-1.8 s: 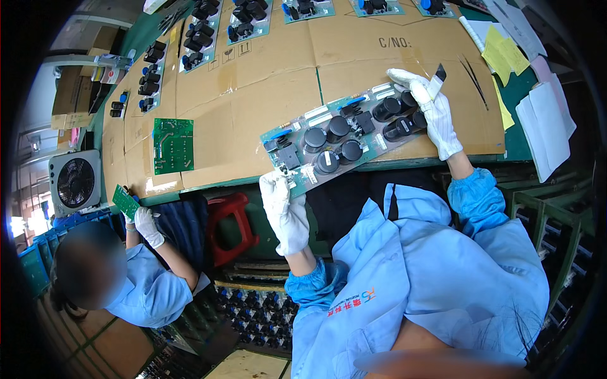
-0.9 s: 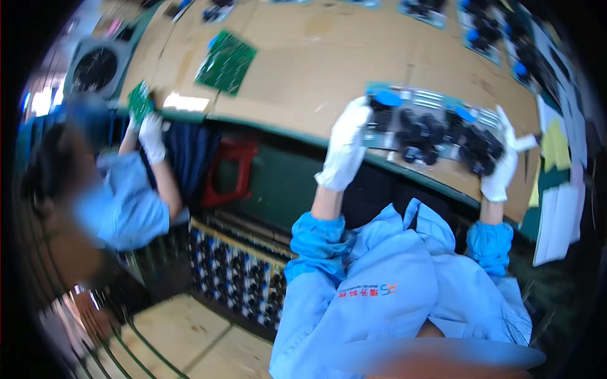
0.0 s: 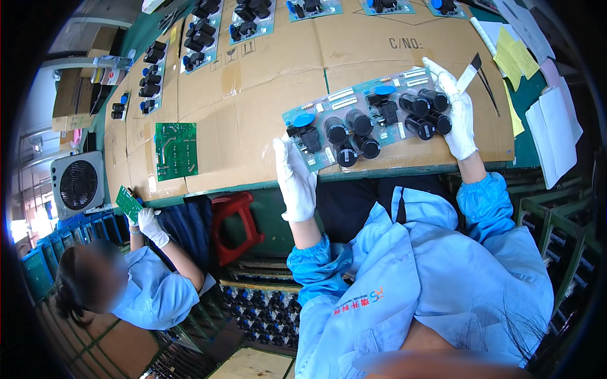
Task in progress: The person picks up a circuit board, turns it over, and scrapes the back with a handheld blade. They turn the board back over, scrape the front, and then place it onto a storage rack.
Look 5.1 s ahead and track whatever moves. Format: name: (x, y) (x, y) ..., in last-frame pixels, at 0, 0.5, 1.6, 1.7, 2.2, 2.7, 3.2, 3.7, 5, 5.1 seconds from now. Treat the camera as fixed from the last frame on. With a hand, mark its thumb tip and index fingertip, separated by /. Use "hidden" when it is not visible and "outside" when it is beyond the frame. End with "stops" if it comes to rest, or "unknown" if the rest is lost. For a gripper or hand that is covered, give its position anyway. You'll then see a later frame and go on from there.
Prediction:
long green circuit board with black capacitors: (366, 120) (365, 121) (365, 124) (364, 124) (296, 158) (376, 145) (381, 118) (368, 93) (370, 99) (371, 98)
scraper blade with white taped handle: (468, 75) (469, 78) (462, 76) (467, 79) (437, 151) (463, 146) (477, 120) (458, 73) stops
left hand: (279, 145)/(291, 121) (273, 146)/(288, 128) (279, 146)/(288, 130) (280, 151)/(288, 134) (253, 223)/(253, 204) (417, 227)/(418, 200) (335, 183)/(331, 161) (274, 98)/(286, 87) (283, 108)/(286, 92) (283, 108)/(286, 92)
right hand: (448, 80)/(428, 66) (446, 78)/(428, 64) (443, 77)/(424, 63) (446, 80)/(429, 64) (419, 148)/(395, 146) (446, 155)/(429, 165) (454, 132)/(451, 119) (439, 79)/(431, 67) stops

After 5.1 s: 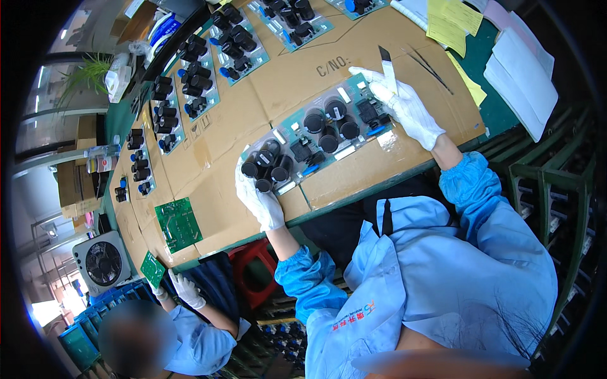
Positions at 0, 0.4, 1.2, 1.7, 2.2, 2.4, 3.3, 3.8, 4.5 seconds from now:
long green circuit board with black capacitors: (315, 136) (317, 139) (317, 138) (317, 139) (315, 138) (315, 139) (312, 142) (326, 169) (306, 155)
scraper blade with white taped handle: (388, 72) (388, 75) (386, 73) (386, 78) (386, 77) (383, 77) (390, 77) (379, 93) (395, 81)
left hand: (245, 172)/(246, 154) (244, 174)/(246, 156) (248, 174)/(246, 158) (245, 174)/(247, 157) (245, 174)/(247, 156) (247, 175)/(248, 157) (249, 172)/(251, 158) (276, 218)/(278, 222) (292, 218)/(281, 198)
right hand: (374, 87)/(360, 75) (373, 89)/(357, 77) (374, 92)/(357, 75) (373, 93)/(359, 76) (372, 91)/(358, 77) (371, 92)/(358, 77) (376, 90)/(361, 75) (367, 100)/(351, 85) (377, 89)/(355, 73)

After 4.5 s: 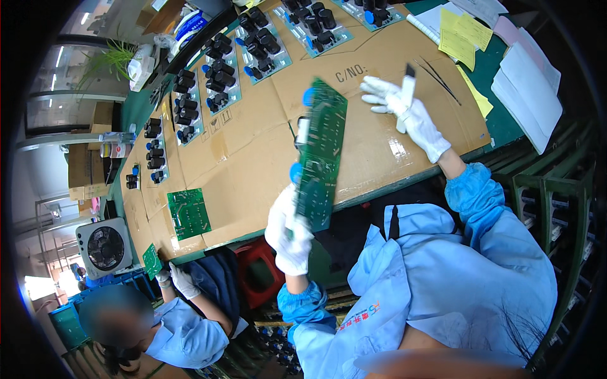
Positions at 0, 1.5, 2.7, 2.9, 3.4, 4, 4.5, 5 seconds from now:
long green circuit board with black capacitors: (321, 153) (330, 152) (333, 155) (333, 155) (335, 159) stops
scraper blade with white taped handle: (407, 90) (409, 77) (410, 79) (410, 79) (412, 82) (409, 88) stops
left hand: (303, 213)/(294, 193) (243, 180)/(279, 159) (243, 187)/(273, 167) (243, 186)/(274, 165) (243, 187)/(276, 169) (240, 188)/(274, 170) stops
right hand: (390, 96)/(370, 81) (395, 88)/(388, 97) (393, 92)/(388, 95) (394, 91)/(389, 94) (396, 96)/(389, 97) (394, 101)/(386, 103) (392, 106)/(386, 109) (395, 101)/(392, 116)

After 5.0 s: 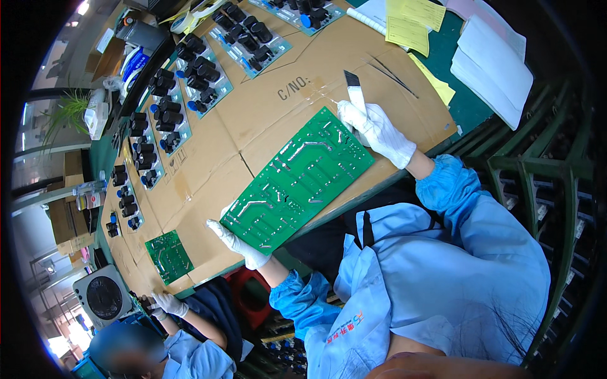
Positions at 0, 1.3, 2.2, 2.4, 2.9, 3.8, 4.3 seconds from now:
scraper blade with white taped handle: (356, 96) (345, 97) (299, 152) (299, 153) (307, 158) (315, 157) (376, 121)
right hand: (344, 110)/(345, 124) (360, 112)/(349, 94) (312, 155)/(293, 143) (312, 157)/(293, 144) (317, 160)/(299, 149) (327, 159)/(308, 147) (360, 133)/(348, 113)

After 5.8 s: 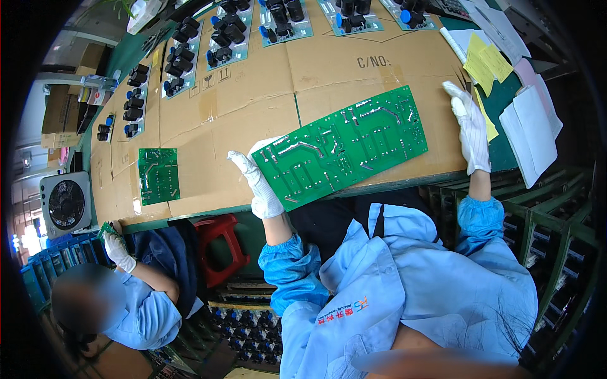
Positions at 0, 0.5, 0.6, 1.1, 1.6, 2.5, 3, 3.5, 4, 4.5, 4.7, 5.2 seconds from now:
scraper blade with white taped handle: (462, 105) (430, 103) (430, 103) (430, 103) (430, 102) (435, 106) (438, 110) (439, 113) (439, 114) (435, 113) stops
right hand: (455, 99)/(446, 86) (419, 108)/(411, 101) (419, 109)/(411, 102) (419, 109)/(411, 102) (418, 107)/(410, 102) (421, 111)/(416, 103) (422, 116)/(423, 105) (422, 117)/(419, 107) (423, 116)/(417, 109) (421, 116)/(417, 109) stops

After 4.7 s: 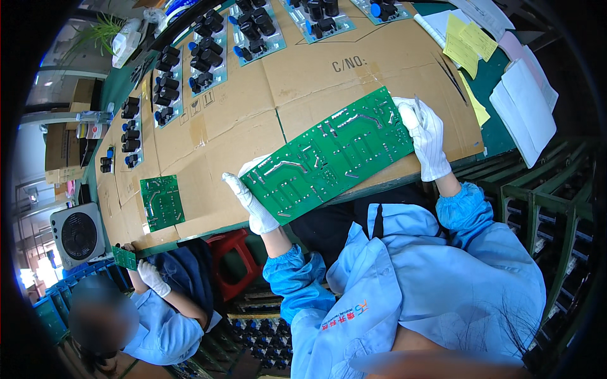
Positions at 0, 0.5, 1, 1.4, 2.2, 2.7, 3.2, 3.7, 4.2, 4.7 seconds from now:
long green circuit board with black capacitors: (327, 156) (326, 156) (328, 155) (357, 192) (357, 200) (356, 198) (354, 191) (358, 194) (342, 218) (328, 213)
scraper blade with white taped handle: (418, 107) (416, 109) (418, 104) (451, 143) (448, 148) (447, 143) (445, 148) (448, 150) (477, 187) (451, 193)
left hand: (222, 177)/(261, 159) (223, 175)/(261, 158) (223, 183)/(253, 161) (313, 241)/(278, 209) (331, 245)/(286, 216) (309, 246)/(278, 220) (301, 242)/(275, 218) (304, 244)/(278, 221) (287, 265)/(270, 235) (278, 265)/(263, 233)
right hand: (403, 113)/(399, 105) (401, 114)/(398, 104) (405, 120)/(401, 103) (434, 146)/(416, 142) (437, 148)/(416, 144) (440, 144)/(415, 140) (438, 150)/(415, 140) (436, 154)/(420, 145) (455, 184)/(417, 181) (436, 201)/(409, 182)

